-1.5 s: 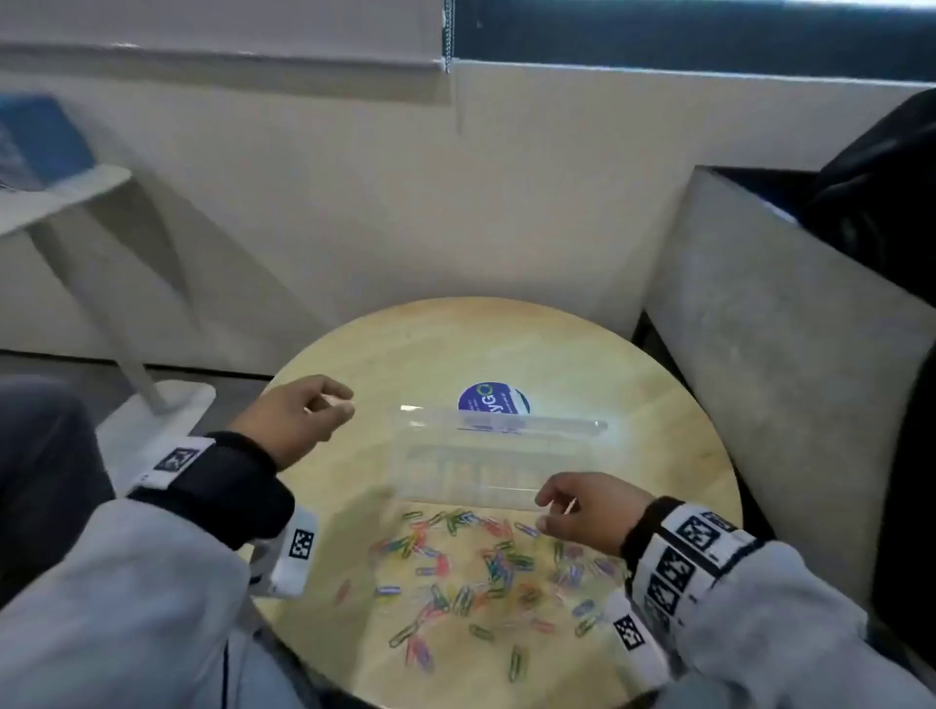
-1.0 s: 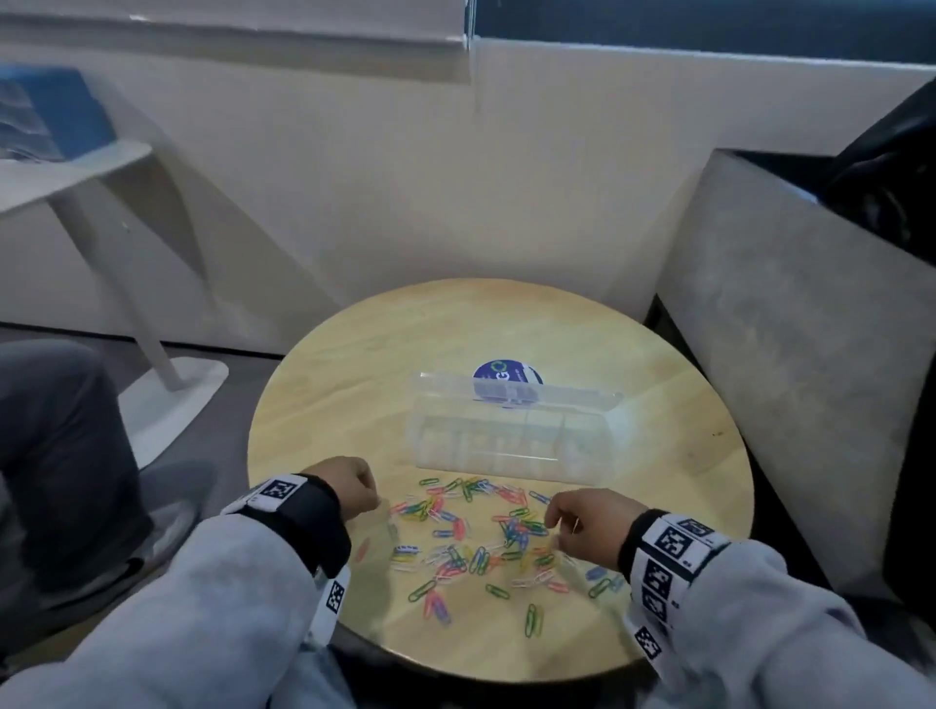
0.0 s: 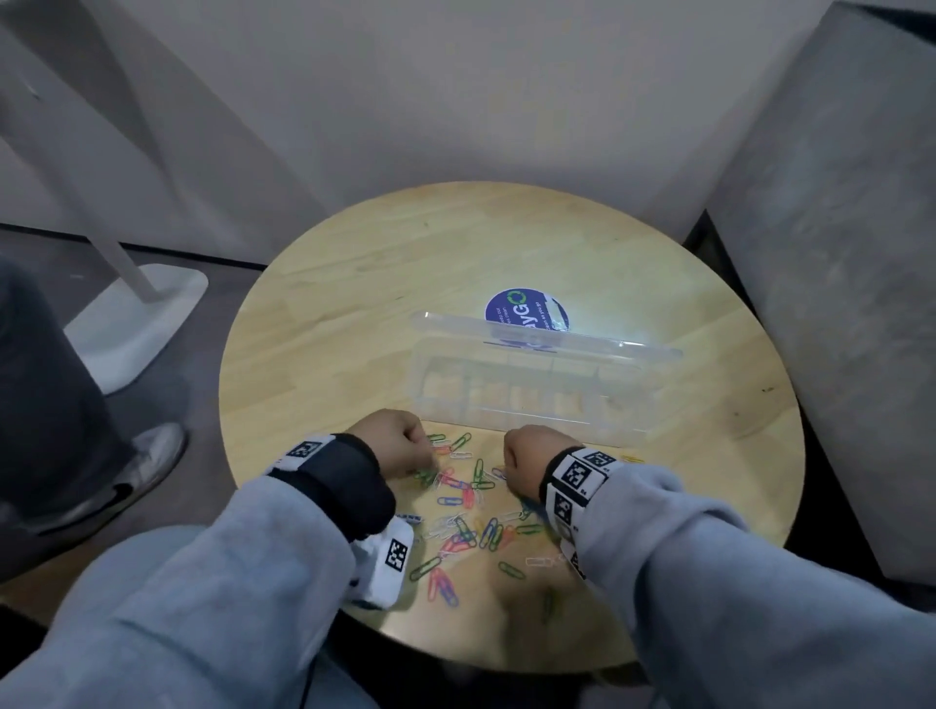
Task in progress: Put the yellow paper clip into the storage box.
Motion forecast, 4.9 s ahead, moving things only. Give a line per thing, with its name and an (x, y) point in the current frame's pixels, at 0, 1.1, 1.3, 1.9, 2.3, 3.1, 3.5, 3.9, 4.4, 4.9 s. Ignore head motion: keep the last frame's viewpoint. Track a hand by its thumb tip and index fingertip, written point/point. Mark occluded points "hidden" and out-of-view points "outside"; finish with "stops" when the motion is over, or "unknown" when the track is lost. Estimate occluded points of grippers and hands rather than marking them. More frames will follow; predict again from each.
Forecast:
bunch of yellow paper clips: hidden hidden hidden hidden (568, 483) hidden hidden hidden hidden (604, 465)
left hand: (429, 460)/(424, 460) (403, 478)/(408, 476) (403, 477)/(408, 477) (407, 479)/(417, 482) (406, 458)/(400, 453) (400, 520)/(412, 527) (425, 515)/(426, 504) (428, 517)/(428, 510) (441, 471)/(434, 465) (490, 454)/(513, 464)
right hand: (512, 460)/(516, 466) (478, 520)/(494, 508) (486, 512)/(498, 504) (521, 471)/(530, 471) (559, 476)/(545, 480) (543, 539)/(530, 530) (548, 523)/(543, 513) (560, 515)/(554, 526) (564, 516)/(561, 524) (603, 478)/(590, 471)

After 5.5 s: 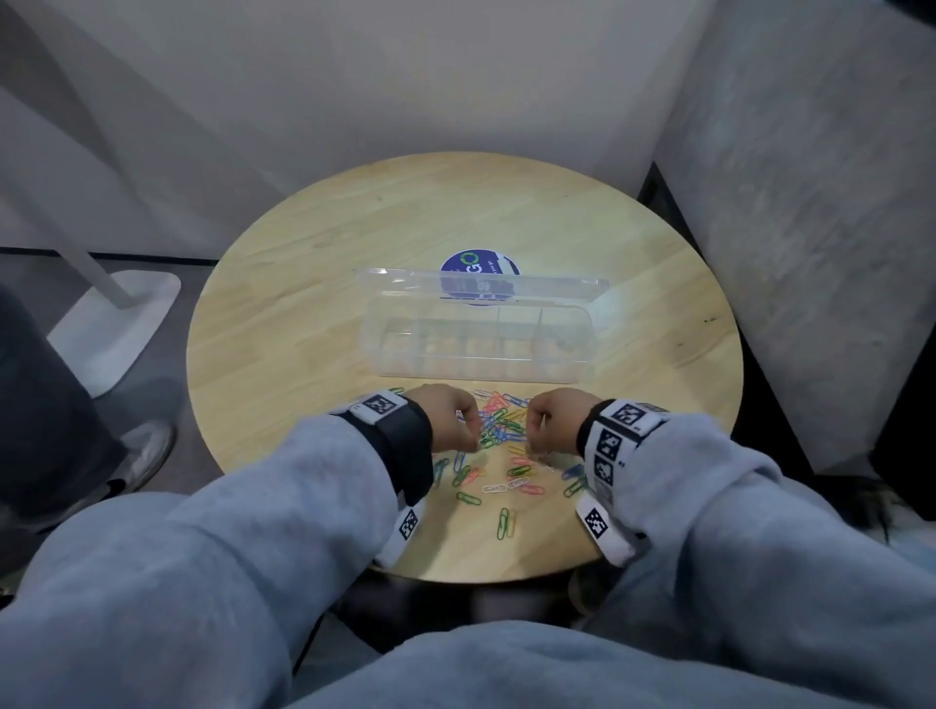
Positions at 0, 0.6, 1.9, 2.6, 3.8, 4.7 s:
bunch of yellow paper clips: hidden hidden hidden hidden (582, 418) (557, 350)
left hand: (480, 441)/(476, 433) (471, 463)/(482, 462) (434, 374)/(454, 381) (486, 465)/(500, 464) (510, 501)/(514, 508) (512, 338)/(514, 338)
right hand: (534, 440)/(535, 439) (531, 445)/(531, 449) (552, 412)/(520, 404) (536, 420)/(536, 426) (573, 416)/(561, 410) (603, 329)/(584, 308)

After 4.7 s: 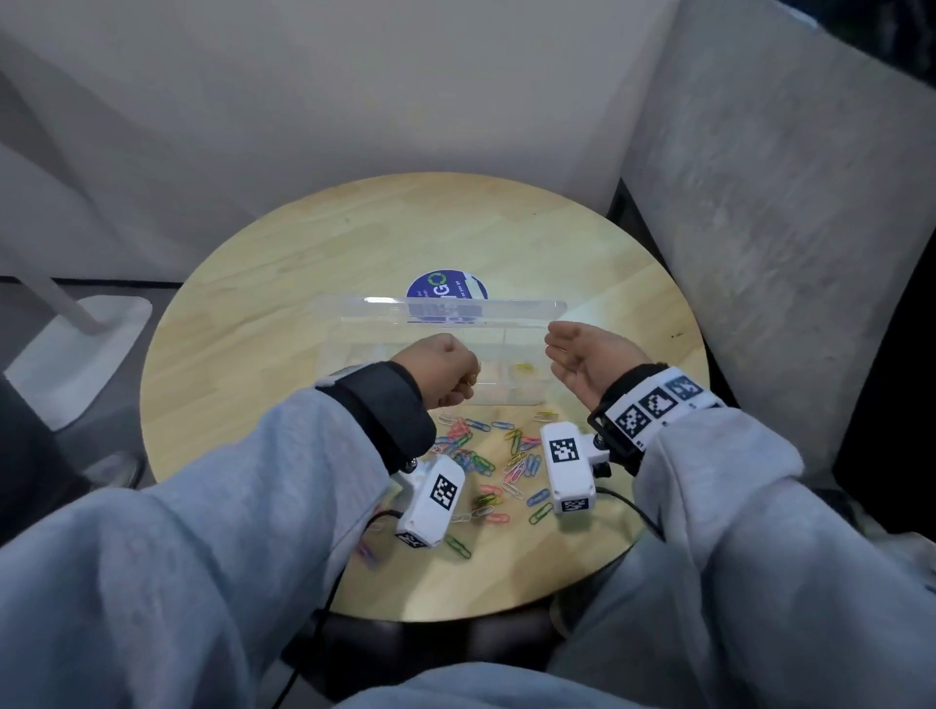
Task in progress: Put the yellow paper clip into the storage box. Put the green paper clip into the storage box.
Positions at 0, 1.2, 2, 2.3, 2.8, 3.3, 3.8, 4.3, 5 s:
bunch of green paper clips: hidden (578, 437) (576, 451) (585, 437) (600, 412) (594, 410) (584, 396) (589, 403) (572, 404)
left hand: (471, 363)/(471, 364) (470, 500)/(486, 488) (512, 474)/(510, 468) (527, 440)/(524, 428) (562, 481)/(555, 480) (553, 500)/(551, 501) (542, 435)/(537, 443) (518, 404)/(531, 403) (550, 427)/(551, 434)
right hand: (564, 352)/(545, 330) (603, 441)/(573, 433) (595, 439)/(584, 446) (591, 428)/(597, 433) (591, 399)/(587, 399) (601, 407)/(594, 402) (591, 389)/(583, 392) (595, 396)/(592, 386) (577, 405)/(576, 397)

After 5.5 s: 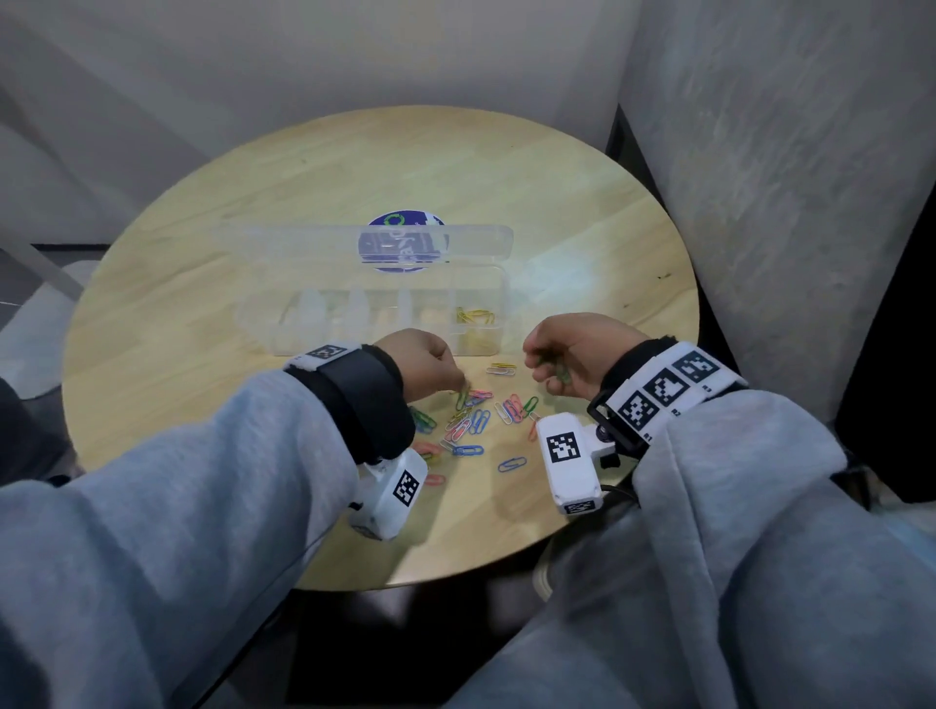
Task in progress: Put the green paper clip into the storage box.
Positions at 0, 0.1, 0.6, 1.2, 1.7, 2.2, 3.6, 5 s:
bunch of green paper clips: hidden hidden hidden hidden (350, 376) hidden (364, 402) (357, 325)
left hand: (467, 383)/(447, 381) (461, 388)/(443, 385) (457, 393)/(452, 388) (456, 386)/(453, 390) (364, 361)/(395, 358) (358, 412)/(333, 410) (372, 394)/(388, 400) (358, 331)/(339, 326)
right hand: (534, 347)/(534, 351) (528, 371)/(534, 376) (549, 405)/(524, 399) (534, 391)/(541, 389) (486, 371)/(457, 375) (430, 400)/(430, 401) (494, 380)/(488, 368) (429, 363)/(436, 355)

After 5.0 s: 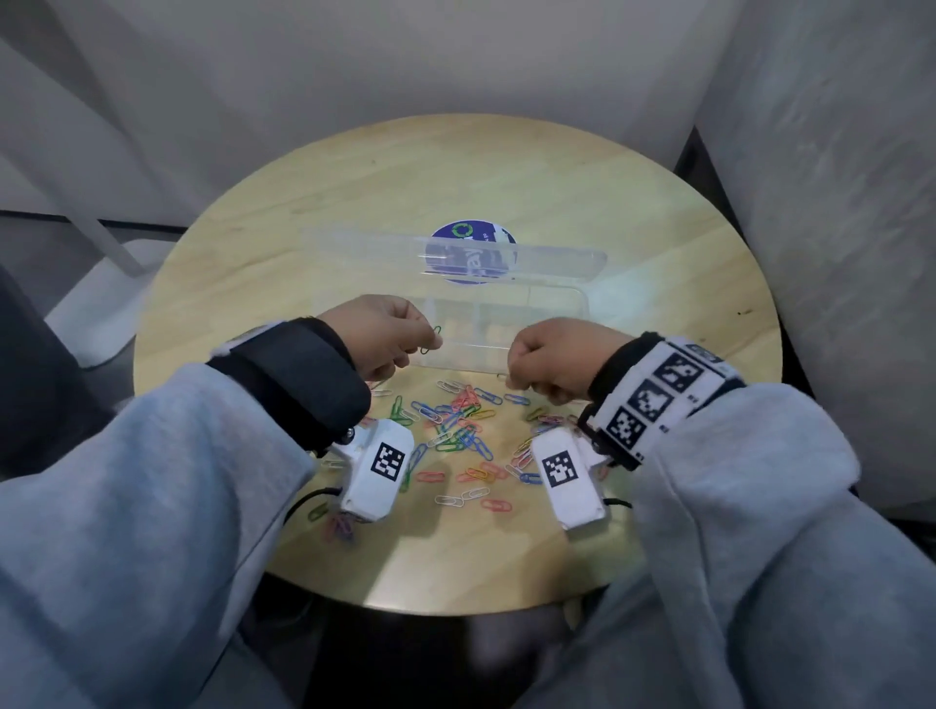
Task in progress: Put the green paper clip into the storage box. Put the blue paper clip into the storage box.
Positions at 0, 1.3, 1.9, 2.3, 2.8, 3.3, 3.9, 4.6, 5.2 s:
bunch of green paper clips: (431, 338) (499, 331) stops
bunch of blue paper clips: hidden hidden hidden hidden hidden (524, 398) hidden hidden (485, 377)
bunch of blue paper clips: hidden hidden hidden hidden hidden (617, 382) (623, 429) (618, 398) (614, 374)
left hand: (435, 345)/(420, 339) (470, 319)/(491, 309) (481, 399)/(502, 387) (486, 406)/(488, 401) (481, 417)/(485, 414) (506, 391)/(533, 396) (551, 467)/(551, 433) (526, 453)/(528, 449) (492, 362)/(509, 354)
right hand: (506, 386)/(518, 380) (558, 356)/(544, 356) (569, 431)/(549, 418) (562, 443)/(542, 431) (561, 430)/(561, 436) (624, 395)/(609, 408) (609, 469)/(611, 456) (584, 472)/(580, 475) (624, 385)/(607, 377)

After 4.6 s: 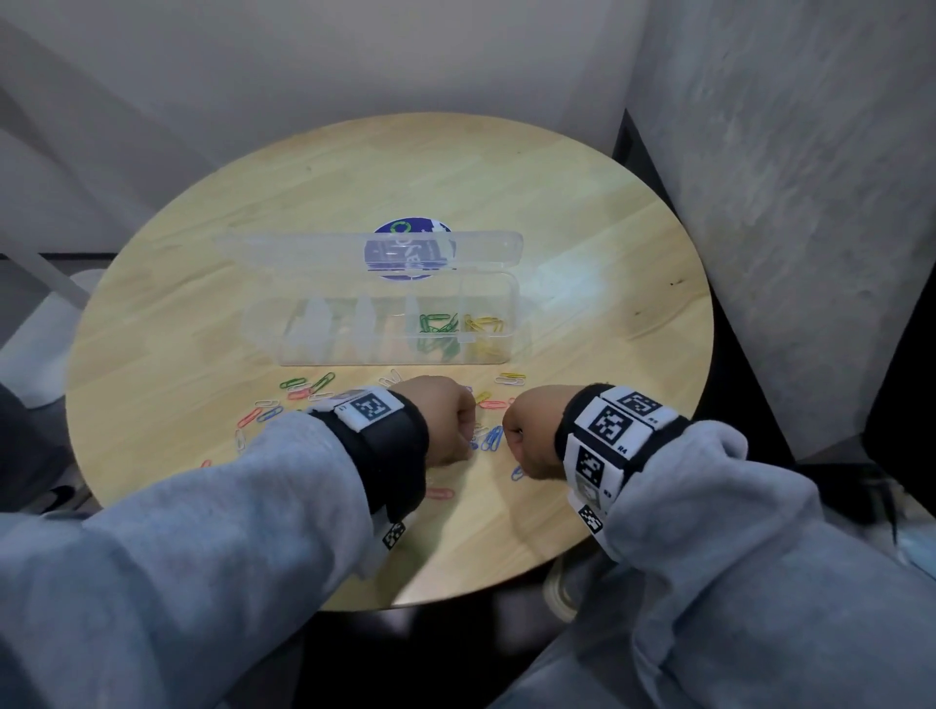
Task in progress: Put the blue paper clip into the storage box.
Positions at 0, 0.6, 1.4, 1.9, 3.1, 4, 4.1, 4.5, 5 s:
bunch of blue paper clips: (548, 376) (543, 353) hidden hidden (520, 382) hidden hidden hidden hidden
left hand: (468, 440)/(467, 435) (421, 353)/(434, 342) (408, 421)/(434, 415) (430, 444)/(432, 430) (422, 369)/(435, 373) (449, 391)/(464, 381) (455, 396)/(457, 392) (454, 397)/(448, 391) (438, 401)/(433, 404)
right hand: (526, 452)/(525, 456) (556, 362)/(535, 355) (521, 432)/(502, 424) (499, 436)/(488, 430) (504, 418)/(510, 410) (518, 422)/(529, 420) (523, 421)/(516, 416) (511, 429)/(510, 420) (499, 423)/(515, 424)

